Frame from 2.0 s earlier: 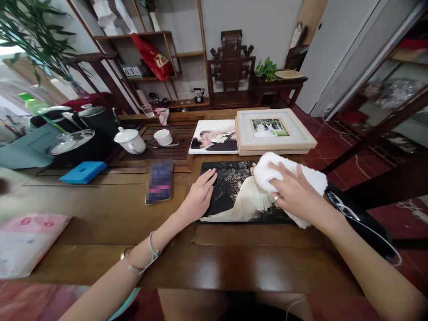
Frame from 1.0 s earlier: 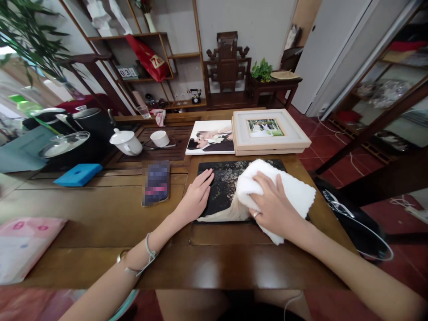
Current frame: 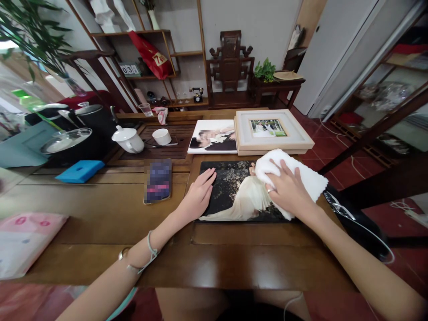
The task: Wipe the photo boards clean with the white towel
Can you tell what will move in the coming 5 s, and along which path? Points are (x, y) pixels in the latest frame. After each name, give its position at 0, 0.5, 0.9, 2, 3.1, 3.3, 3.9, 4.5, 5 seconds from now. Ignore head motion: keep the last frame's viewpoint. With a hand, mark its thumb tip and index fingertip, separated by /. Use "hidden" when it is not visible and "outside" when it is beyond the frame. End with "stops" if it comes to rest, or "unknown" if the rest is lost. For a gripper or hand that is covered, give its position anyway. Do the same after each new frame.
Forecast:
white towel: (289, 181) (290, 194) (273, 184) (258, 194) (224, 166) (240, 173) (262, 181) (255, 183) (246, 199)
right hand: (270, 184)/(263, 176) (274, 203)/(268, 197) (254, 198)/(246, 189) (239, 211)/(234, 202) (210, 158)/(212, 164) (230, 167)/(227, 166) (247, 185)/(243, 180) (245, 196)/(236, 189) (248, 222)/(234, 224)

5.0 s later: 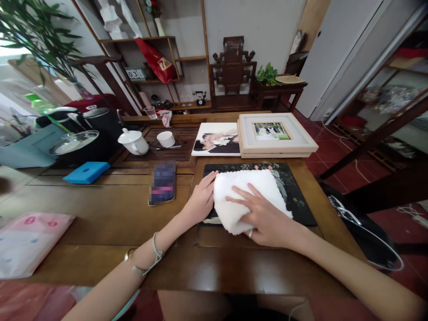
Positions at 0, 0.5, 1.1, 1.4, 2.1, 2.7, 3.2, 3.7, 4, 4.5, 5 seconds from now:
white towel: (250, 202) (292, 187) (283, 183) (290, 196) (302, 199) (258, 189) (274, 182) (249, 212) (250, 181) (243, 171) (249, 185)
left hand: (216, 189)/(224, 178) (215, 188)/(222, 176) (215, 188)/(222, 177) (215, 188)/(222, 177) (215, 188)/(223, 177) (214, 188)/(222, 177) (215, 188)/(223, 177) (216, 189)/(222, 175) (223, 198)/(224, 180) (223, 197)/(224, 181) (221, 191)/(220, 180)
right hand: (252, 225)/(238, 226) (283, 195)/(273, 191) (261, 184)/(260, 178) (271, 211)/(264, 204) (289, 212)/(287, 211) (250, 211)/(239, 206) (256, 194)/(249, 185) (230, 242)/(224, 231) (236, 183)/(231, 178) (238, 174)/(231, 173) (245, 202)/(237, 200)

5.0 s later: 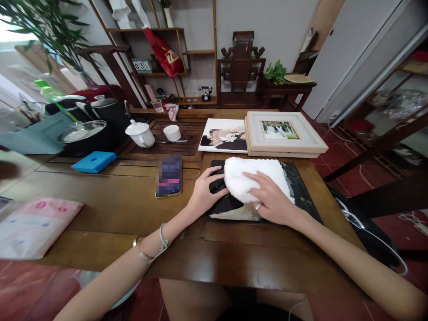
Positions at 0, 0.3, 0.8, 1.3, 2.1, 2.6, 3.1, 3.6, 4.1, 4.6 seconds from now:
white towel: (257, 182) (272, 172) (267, 178) (269, 185) (269, 184) (275, 179) (280, 175) (263, 189) (276, 180) (290, 173)
right hand: (253, 199)/(244, 196) (267, 182)/(259, 180) (264, 195)/(255, 191) (267, 205)/(262, 207) (270, 207)/(266, 210) (272, 199)/(266, 200) (275, 190)/(269, 190) (263, 213)/(258, 214) (269, 201)/(262, 200) (281, 184)/(274, 179)

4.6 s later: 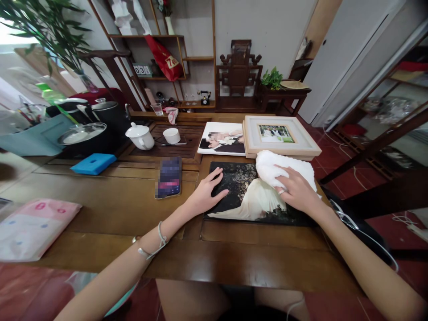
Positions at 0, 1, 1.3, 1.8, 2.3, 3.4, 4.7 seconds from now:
white towel: (286, 175) (252, 205) (279, 183) (256, 204) (282, 184) (261, 199) (272, 174)
left hand: (228, 191)/(226, 175) (221, 186)/(229, 175) (221, 186)/(227, 174) (220, 186)/(227, 174) (221, 186)/(228, 175) (220, 186)/(228, 175) (224, 190)/(229, 176)
right hand: (277, 186)/(271, 181) (239, 234)/(234, 228) (260, 193)/(255, 187) (242, 228)/(236, 222) (262, 190)/(261, 185) (244, 220)/(241, 215) (272, 188)/(278, 191)

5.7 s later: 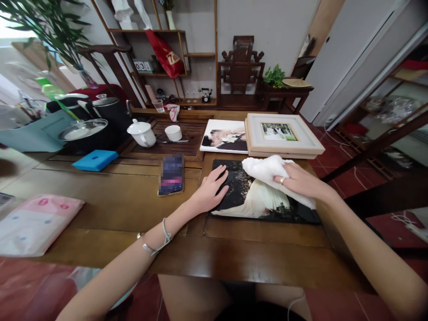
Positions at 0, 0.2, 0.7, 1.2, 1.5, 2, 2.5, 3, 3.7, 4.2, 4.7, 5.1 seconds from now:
white towel: (276, 177) (253, 164) (258, 167) (261, 208) (265, 178) (268, 182) (258, 204) (298, 182) (302, 194) (257, 203) (296, 192) (264, 182)
right hand: (275, 176)/(273, 175) (248, 162)/(244, 161) (257, 166)/(255, 166) (259, 234)/(253, 227) (258, 189)/(255, 187) (261, 186)/(262, 187) (253, 223)/(247, 221) (279, 186)/(275, 182) (283, 195)/(280, 194) (253, 230)/(248, 228) (281, 206)/(269, 201) (261, 203)/(252, 202)

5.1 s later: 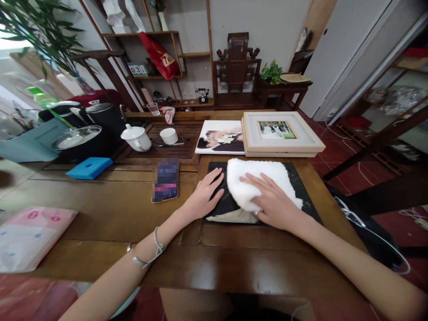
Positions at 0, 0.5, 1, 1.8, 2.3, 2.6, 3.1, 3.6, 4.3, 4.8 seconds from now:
white towel: (261, 185) (258, 185) (290, 173) (293, 208) (272, 186) (261, 196) (258, 194) (258, 179) (255, 171) (255, 210)
right hand: (259, 208)/(249, 207) (262, 208)/(253, 209) (285, 183)/(283, 184) (291, 222)/(306, 222) (262, 203)/(263, 205) (261, 215)/(263, 217) (260, 218)/(258, 222) (245, 183)/(249, 187) (245, 172)/(248, 178) (256, 245)/(249, 243)

